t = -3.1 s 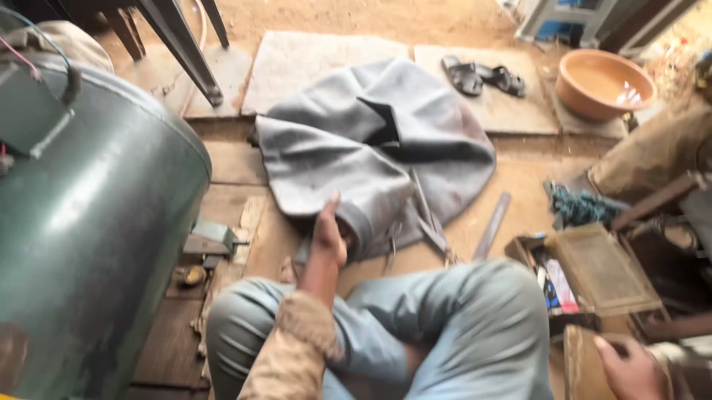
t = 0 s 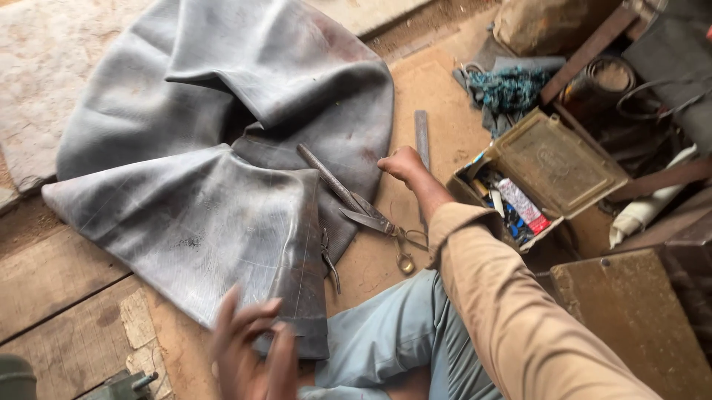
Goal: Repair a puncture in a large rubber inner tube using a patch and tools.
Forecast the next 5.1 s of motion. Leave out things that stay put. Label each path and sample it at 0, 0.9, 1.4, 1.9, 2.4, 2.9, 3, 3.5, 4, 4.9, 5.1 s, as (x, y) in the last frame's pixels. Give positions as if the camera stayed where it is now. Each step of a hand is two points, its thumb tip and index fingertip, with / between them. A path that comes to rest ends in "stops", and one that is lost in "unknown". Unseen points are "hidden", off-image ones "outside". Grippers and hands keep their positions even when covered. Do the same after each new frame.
brass-handled scissors: (387, 227) (387, 227) (387, 227) (387, 227) (387, 227) (387, 227) (391, 226) (381, 206) (402, 192) (408, 172) (402, 175)
sewing needle with red thread: hidden (379, 227) (363, 174) (285, 165) (257, 168) (324, 216) (325, 209) (219, 293) (108, 381) hidden hidden
left hand: (300, 369)/(275, 331) (390, 228)/(385, 226) (376, 201)/(375, 202) (306, 207)/(310, 208) (280, 232)/(280, 226) (345, 239)/(347, 233) (348, 234)/(348, 228) (271, 261)/(278, 256) (79, 396)/(89, 389) (237, 324)/(243, 320) (318, 278)/(320, 275)
right hand: (380, 165)/(390, 169) (388, 220)/(385, 212) (430, 180)/(421, 174) (425, 184)/(418, 178) (417, 188)/(411, 183) (381, 215)/(384, 205) (378, 225)/(385, 216) (377, 192)/(380, 191) (406, 164)/(404, 169) (422, 157)/(421, 155) (415, 158)/(416, 157)

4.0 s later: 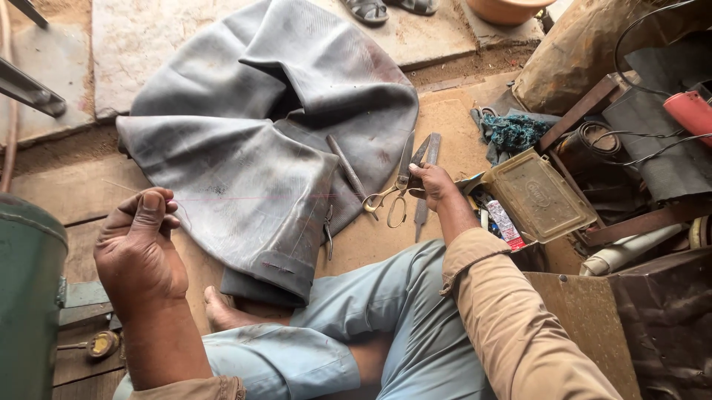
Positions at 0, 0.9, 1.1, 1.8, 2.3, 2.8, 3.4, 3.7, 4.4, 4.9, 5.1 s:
brass-handled scissors: (402, 183) (408, 161) (402, 158) (400, 154) (423, 152) (428, 201) (423, 210) stops
sewing needle with red thread: (167, 194) hidden hidden (372, 205) hidden hidden (262, 222) (256, 222) (253, 193) (255, 190) (265, 185)
left hand: (150, 193)/(154, 195) (249, 217)/(253, 218) (317, 208)/(319, 208) (373, 208)/(372, 211) (287, 212)/(287, 210) (260, 204)/(265, 204) (275, 222)/(281, 221) (268, 228)/(277, 223) (291, 251)/(277, 240) (279, 245)/(279, 238) (282, 246)/(275, 229)
right hand: (410, 165)/(408, 169) (424, 155)/(423, 154) (417, 152)/(418, 152) (415, 151)/(414, 149) (435, 145)/(437, 147) (434, 168)/(446, 163) (271, 219)/(260, 208) (265, 222)/(259, 218) (253, 199)/(250, 192) (259, 198)/(253, 189) (267, 190)/(261, 182)

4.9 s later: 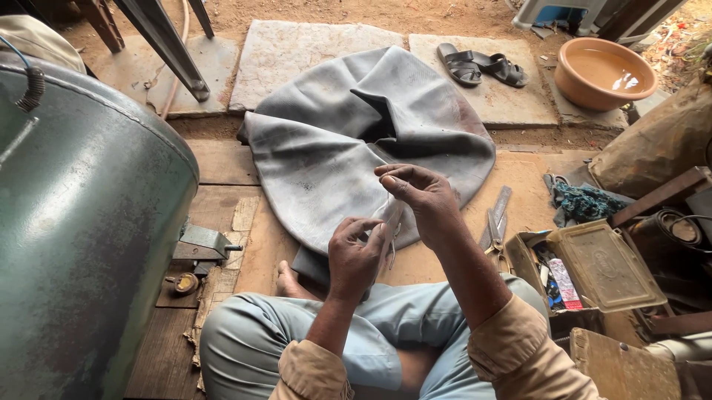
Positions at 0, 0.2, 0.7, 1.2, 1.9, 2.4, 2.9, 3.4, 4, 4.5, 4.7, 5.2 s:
sewing needle with red thread: (382, 178) (386, 178) (409, 153) (460, 164) (518, 175) (508, 191) (500, 205) (471, 214) (431, 226) (434, 200) (436, 202) (447, 192)
left hand: (383, 227)/(382, 223) (380, 231)/(376, 217) (401, 233)/(412, 231) (364, 266)/(369, 271) (325, 261)/(324, 267) (312, 229)/(310, 236) (308, 229)/(305, 239) (294, 230)/(289, 235) (411, 227)/(407, 217) (397, 234)/(422, 244) (383, 239)/(411, 252) (369, 255)/(391, 259)
right hand: (389, 181)/(382, 176) (394, 178)/(387, 173) (418, 156)/(410, 156) (486, 122)/(480, 122) (529, 165)/(522, 166) (511, 200)/(505, 200) (513, 200)/(508, 201) (503, 199)/(502, 202) (458, 217)/(452, 216) (447, 196)/(437, 194) (450, 196)/(442, 195) (461, 185)/(452, 183)

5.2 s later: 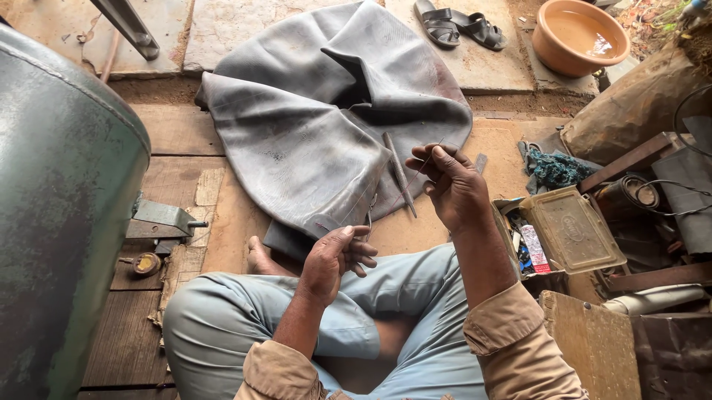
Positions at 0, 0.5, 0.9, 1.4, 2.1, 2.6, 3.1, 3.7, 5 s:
sewing needle with red thread: (426, 159) (424, 155) (423, 166) (383, 172) (363, 188) (360, 194) (358, 195) (353, 159) (313, 173)
left hand: (344, 228)/(367, 231) (337, 232)/(354, 229) (350, 240)/(357, 232) (351, 223)/(357, 215) (356, 203)/(365, 205) (328, 209)/(333, 207) (329, 211)/(336, 212) (354, 239)/(358, 237) (288, 230)/(298, 213)
right hand: (440, 151)/(432, 149) (443, 143)/(434, 141) (432, 146)/(422, 144) (398, 166)/(386, 164) (375, 177)/(364, 175) (375, 181)/(366, 179) (378, 178)/(367, 176) (360, 146)/(353, 150) (311, 164)/(307, 163)

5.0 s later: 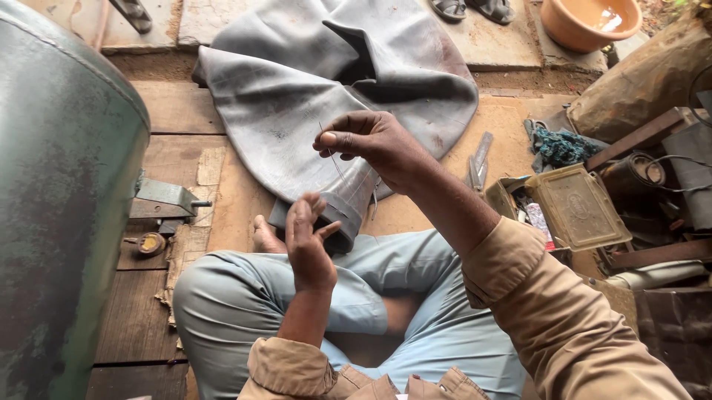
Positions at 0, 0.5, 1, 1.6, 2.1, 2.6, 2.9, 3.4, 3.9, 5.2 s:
sewing needle with red thread: (329, 150) (351, 154) (373, 134) (410, 146) (439, 145) (442, 146) (443, 144) (444, 145) (447, 149) (451, 156)
left hand: (300, 210)/(309, 193) (358, 202)/(367, 197) (360, 211)/(379, 216) (388, 236)/(396, 242) (391, 249)/(398, 256) (376, 270)/(381, 274) (350, 260)/(345, 257) (419, 243)/(411, 245) (406, 250)/(401, 254) (385, 274)/(378, 274)
right hand: (328, 140)/(321, 139) (351, 128)/(344, 130) (379, 127)/(373, 131) (414, 146)/(410, 149) (438, 149)/(436, 151) (446, 150)/(442, 152) (449, 150)/(444, 152) (446, 152)/(443, 153) (450, 152)/(446, 154) (455, 154)/(452, 156)

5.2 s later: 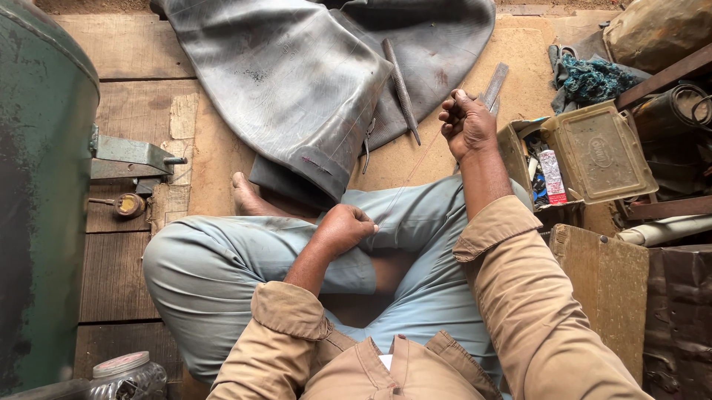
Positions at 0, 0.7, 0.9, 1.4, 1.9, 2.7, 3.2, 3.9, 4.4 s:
sewing needle with red thread: (454, 93) (453, 94) (451, 93) (451, 93) (453, 92) (448, 81) (443, 82) (435, 84) (428, 81)
left hand: (376, 230)/(370, 229) (378, 234)/(370, 230) (381, 233)/(374, 230) (379, 233)/(375, 236) (355, 225)/(356, 231) (407, 185)/(399, 191) (364, 226)/(370, 232) (352, 252)/(355, 251) (305, 109)/(308, 115)
right hand: (460, 90)/(456, 93) (458, 92)/(454, 94) (458, 91)/(453, 93) (458, 90)/(454, 93) (458, 90)/(454, 92) (453, 87)/(449, 89) (447, 94)/(445, 96) (440, 86)/(436, 88) (437, 84)/(437, 84)

